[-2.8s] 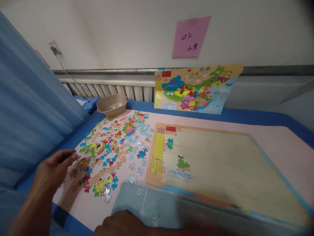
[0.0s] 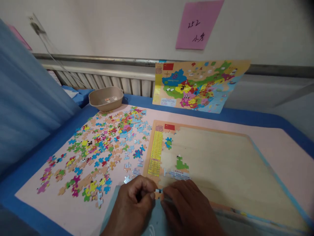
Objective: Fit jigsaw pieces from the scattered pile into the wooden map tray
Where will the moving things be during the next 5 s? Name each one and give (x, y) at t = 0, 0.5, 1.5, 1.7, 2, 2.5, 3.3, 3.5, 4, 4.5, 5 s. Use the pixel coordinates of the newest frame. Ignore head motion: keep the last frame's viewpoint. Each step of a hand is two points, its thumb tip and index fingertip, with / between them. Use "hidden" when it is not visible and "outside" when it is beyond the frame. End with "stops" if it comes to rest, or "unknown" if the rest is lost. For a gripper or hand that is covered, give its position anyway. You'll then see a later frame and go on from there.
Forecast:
peach-orange jigsaw piece: (159, 194) (162, 188) (165, 189) (164, 189) (164, 181) stops
left hand: (154, 192)/(152, 197) (155, 193)/(159, 195) (160, 185)/(159, 194) (160, 183)/(159, 194) (156, 188)/(158, 194) (156, 195)/(161, 197) (155, 191)/(161, 195) stops
right hand: (167, 193)/(164, 195) (170, 189)/(168, 190) (171, 189)/(167, 190) (171, 190)/(167, 191) (170, 184)/(169, 185) (167, 180)/(169, 186) (173, 184)/(167, 183) (171, 186)/(163, 182) (171, 184)/(164, 181) (171, 188)/(166, 188) (170, 189)/(163, 181)

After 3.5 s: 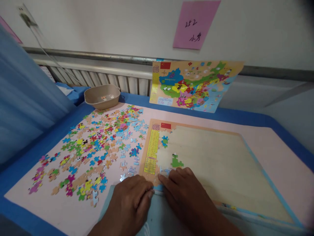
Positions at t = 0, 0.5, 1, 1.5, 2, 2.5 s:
right hand: (166, 183)/(159, 180) (166, 182)/(159, 179) (165, 186)/(161, 186) (165, 186)/(158, 179) (162, 187)/(154, 177) (170, 180)/(164, 182)

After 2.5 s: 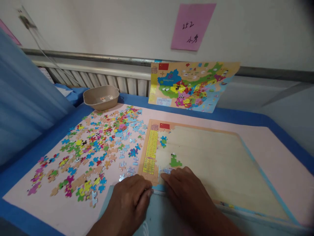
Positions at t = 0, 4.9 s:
left hand: (149, 188)/(153, 194) (93, 193)/(95, 191)
right hand: (169, 179)/(163, 181) (125, 235)/(141, 233)

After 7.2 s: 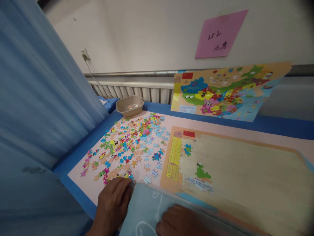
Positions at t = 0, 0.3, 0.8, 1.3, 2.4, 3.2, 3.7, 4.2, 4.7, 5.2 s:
light blue jigsaw piece: (133, 182) (134, 178) (143, 167) (146, 170) (151, 178) (151, 174) stops
left hand: (128, 185)/(132, 182) (132, 179)/(134, 177) (139, 168)/(142, 165) (142, 171)/(142, 170) (149, 174)/(149, 180) (149, 173)/(148, 170) stops
right hand: (151, 232)/outside (151, 232)/outside outside/(162, 232) outside/(161, 232) outside/(163, 235) (149, 234)/(160, 232) unknown

